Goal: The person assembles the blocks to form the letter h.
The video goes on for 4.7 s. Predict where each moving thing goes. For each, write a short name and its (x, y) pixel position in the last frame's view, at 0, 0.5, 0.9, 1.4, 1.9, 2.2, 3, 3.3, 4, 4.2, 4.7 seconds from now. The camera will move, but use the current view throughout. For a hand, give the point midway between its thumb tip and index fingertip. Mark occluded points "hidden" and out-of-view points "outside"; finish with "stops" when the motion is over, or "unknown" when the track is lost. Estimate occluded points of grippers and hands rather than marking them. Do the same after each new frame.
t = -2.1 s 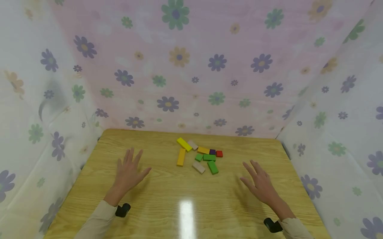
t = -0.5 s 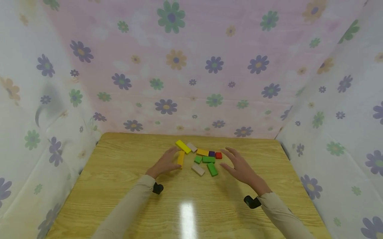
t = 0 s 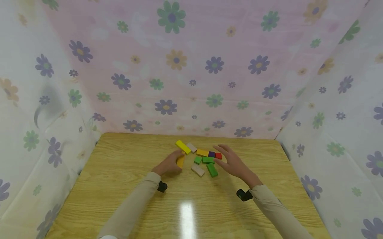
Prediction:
long orange block: (180, 161) (180, 162) (180, 164) (176, 170) (174, 183) (175, 193) (172, 211) stops
left hand: (186, 162) (186, 163) (186, 166) (182, 171) (180, 185) (182, 196) (179, 216) stops
right hand: (217, 154) (211, 150) (208, 146) (199, 143) (189, 142) (185, 142) (182, 150) (182, 153) (182, 150) (183, 150) (187, 154)

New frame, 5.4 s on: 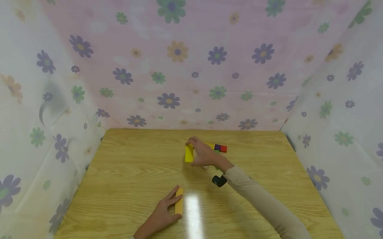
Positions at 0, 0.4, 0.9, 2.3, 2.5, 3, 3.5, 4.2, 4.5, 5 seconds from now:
long yellow block: (189, 153) (185, 160) (182, 168) (180, 178) (180, 177) (180, 179) (180, 180) (179, 178) stops
right hand: (191, 155) (187, 162) (185, 169) (182, 179) (181, 179) (181, 180) (182, 180) (182, 178) (185, 172) (192, 166)

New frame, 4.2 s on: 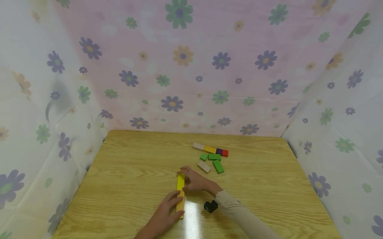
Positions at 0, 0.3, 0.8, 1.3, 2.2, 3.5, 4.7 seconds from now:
left hand: (187, 205) (187, 198) stops
right hand: (183, 181) (186, 175) (193, 168) (201, 164) (212, 164) (220, 170) (221, 171)

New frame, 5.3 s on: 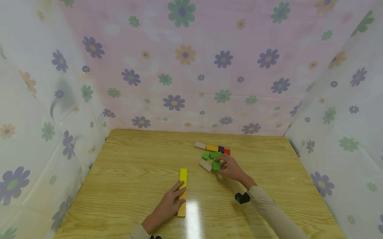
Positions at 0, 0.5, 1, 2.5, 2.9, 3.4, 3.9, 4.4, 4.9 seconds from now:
green rectangular block: (217, 165) (212, 162) (205, 160) (188, 160) (185, 161) stops
right hand: (219, 167) (215, 163) (208, 161) (191, 162) (188, 163) (187, 165) (187, 166) (187, 165) (189, 161)

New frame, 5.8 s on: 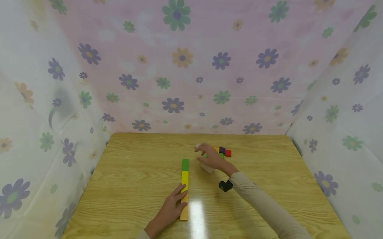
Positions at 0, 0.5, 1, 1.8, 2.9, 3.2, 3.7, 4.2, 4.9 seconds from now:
green rectangular block: (221, 156) (221, 156) (221, 156) (216, 156) (215, 159) (215, 159) (216, 159) (215, 156) (207, 154)
right hand: (199, 156) (205, 156) (214, 156) (218, 156) (221, 160) (218, 161) (219, 161) (215, 157) (208, 155)

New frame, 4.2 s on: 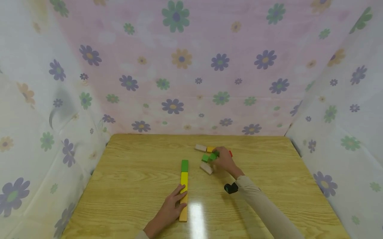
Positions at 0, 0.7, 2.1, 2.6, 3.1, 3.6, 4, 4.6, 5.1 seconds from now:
green rectangular block: (214, 156) (206, 154) (190, 154) (187, 154) (184, 154) stops
right hand: (214, 157) (207, 155) (192, 156) (190, 154) (186, 155) (187, 156) (187, 156) (189, 156) (190, 156)

